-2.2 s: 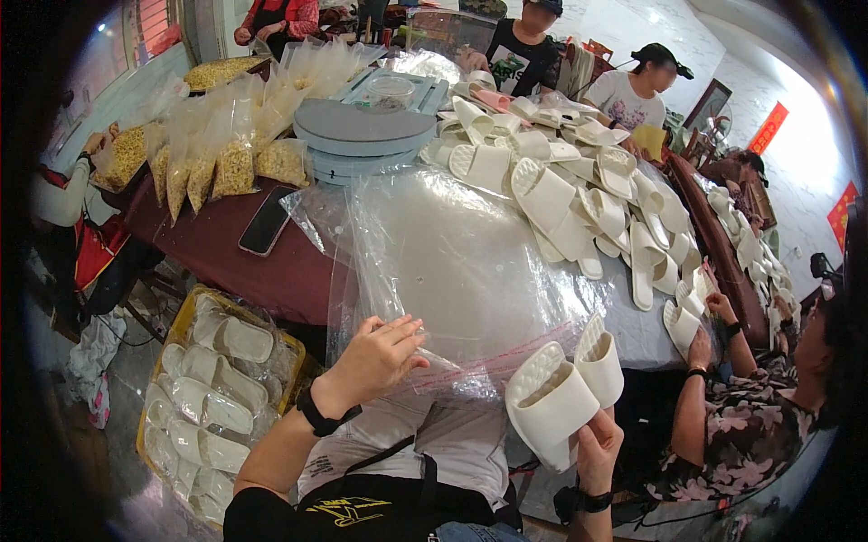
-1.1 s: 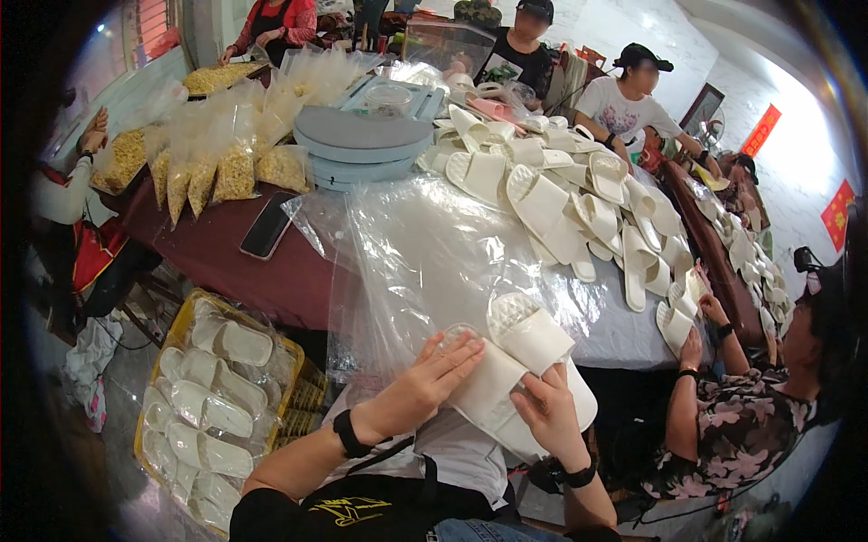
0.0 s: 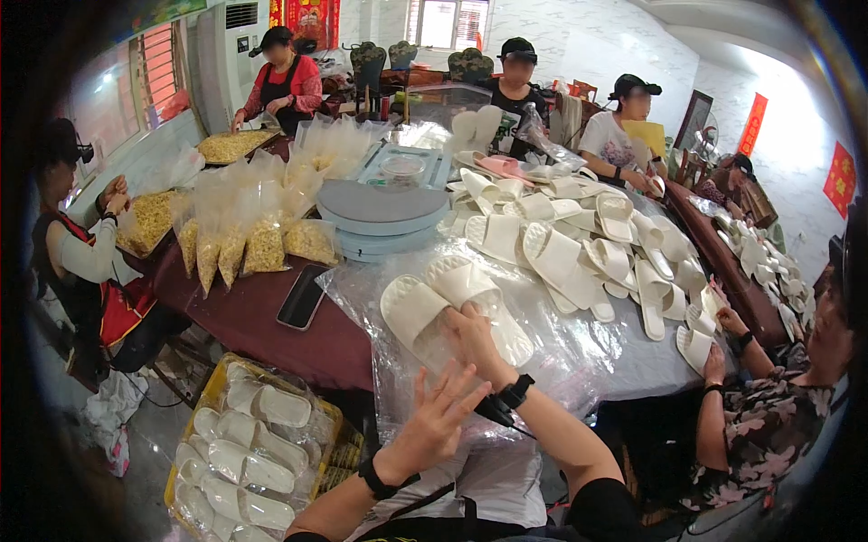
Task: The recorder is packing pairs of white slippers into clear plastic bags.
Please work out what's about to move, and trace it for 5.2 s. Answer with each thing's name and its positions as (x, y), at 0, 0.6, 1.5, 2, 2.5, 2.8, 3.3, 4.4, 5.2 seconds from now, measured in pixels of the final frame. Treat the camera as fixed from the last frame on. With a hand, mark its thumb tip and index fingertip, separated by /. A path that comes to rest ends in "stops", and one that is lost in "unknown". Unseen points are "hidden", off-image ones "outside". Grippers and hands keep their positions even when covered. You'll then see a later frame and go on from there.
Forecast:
pair of white slippers: (452, 314) (457, 319) (466, 324) (466, 324) (466, 324) (466, 324) (468, 333) (459, 352) (199, 378)
clear plastic zip bag: (468, 339) (470, 342) (478, 345) (479, 348) (472, 352) (473, 354) (479, 349) (458, 352) (202, 381)
left hand: (451, 420)/(485, 383) (482, 420)/(528, 389) (449, 442)/(464, 404) (421, 453)/(467, 429) (432, 456)/(460, 418) (417, 443)/(442, 422) (420, 416)/(431, 409) (476, 415)/(478, 365) (227, 415)/(218, 375)
right hand: (448, 331)/(442, 312) (451, 346)/(449, 324) (535, 406)/(539, 375) (573, 377)/(547, 351) (559, 388)/(539, 372) (557, 392)/(535, 376) (548, 389)/(544, 381) (525, 376)/(516, 360) (516, 356)/(512, 330)

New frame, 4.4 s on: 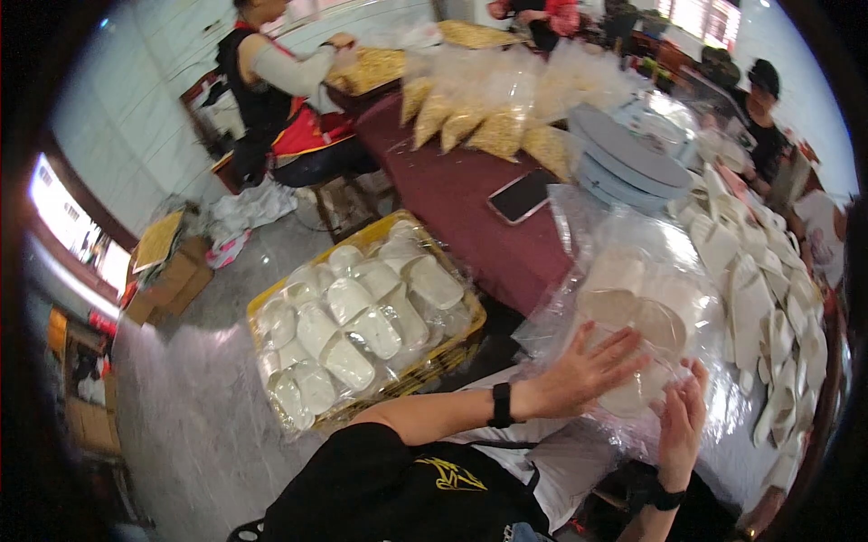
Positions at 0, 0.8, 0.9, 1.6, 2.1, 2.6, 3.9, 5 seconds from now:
pair of white slippers: (635, 332) (368, 218) (368, 234) (371, 259) hidden hidden hidden hidden
clear plastic zip bag: (635, 332) (371, 222) (371, 237) (373, 262) hidden hidden hidden hidden
pair of white slippers: hidden hidden hidden hidden hidden (784, 310) (787, 313) (736, 410)
left hand: (604, 399)/(646, 355) (376, 264)/(393, 224) (379, 267)/(397, 233) (411, 290)/(406, 253) (368, 281)/(372, 245) (509, 329)/(541, 296) (574, 394)/(612, 370) (586, 411)/(626, 379)
right hand: (671, 392)/(673, 373) (662, 369)/(675, 343) (660, 373)/(673, 344) (659, 374)/(671, 346) (626, 358)/(650, 329) (751, 338)/(775, 328) (773, 352)/(776, 339) (728, 416)/(729, 409)

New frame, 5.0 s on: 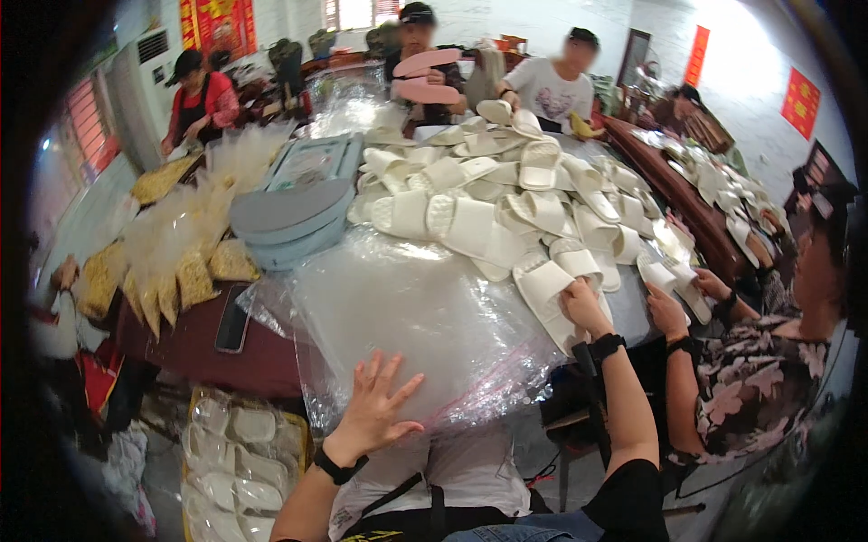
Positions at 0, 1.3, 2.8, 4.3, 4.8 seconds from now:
pair of white slippers: (563, 287) (532, 411) (464, 377) (530, 389) (463, 415)
clear plastic zip bag: (414, 332) (414, 332) (308, 362) (395, 339) (401, 325)
left hand: (419, 424)/(419, 377) (406, 414)/(407, 392) (210, 405)/(210, 402) (371, 403)/(374, 366) (395, 380)/(400, 355)
right hand: (565, 295)/(561, 289) (553, 422)/(550, 402) (461, 395)/(453, 382) (547, 401)/(544, 383) (482, 443)/(466, 430)

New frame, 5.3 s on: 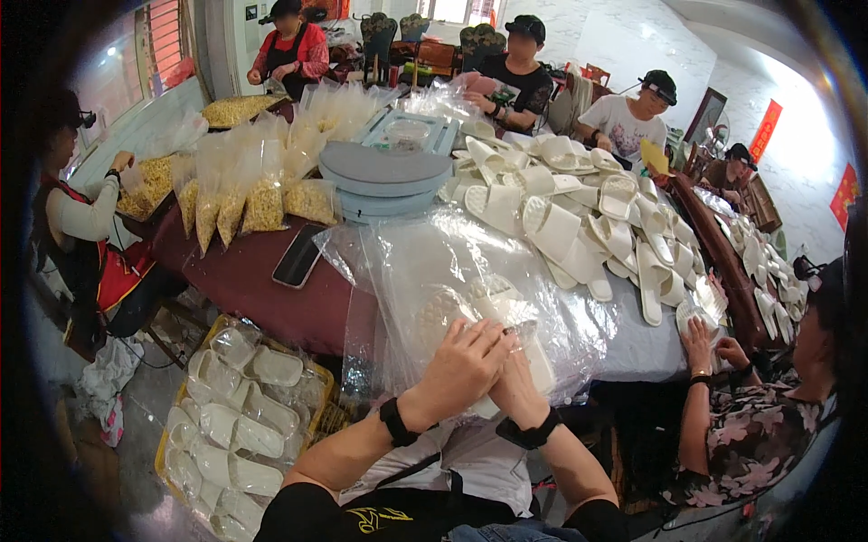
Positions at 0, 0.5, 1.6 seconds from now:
pair of white slippers: (488, 339) (463, 266) (458, 283)
left hand: (496, 365)/(507, 337) (500, 381)/(525, 354) (392, 390)/(424, 373)
right hand: (477, 365)/(476, 343) (455, 281)/(453, 263) (556, 370)/(538, 353)

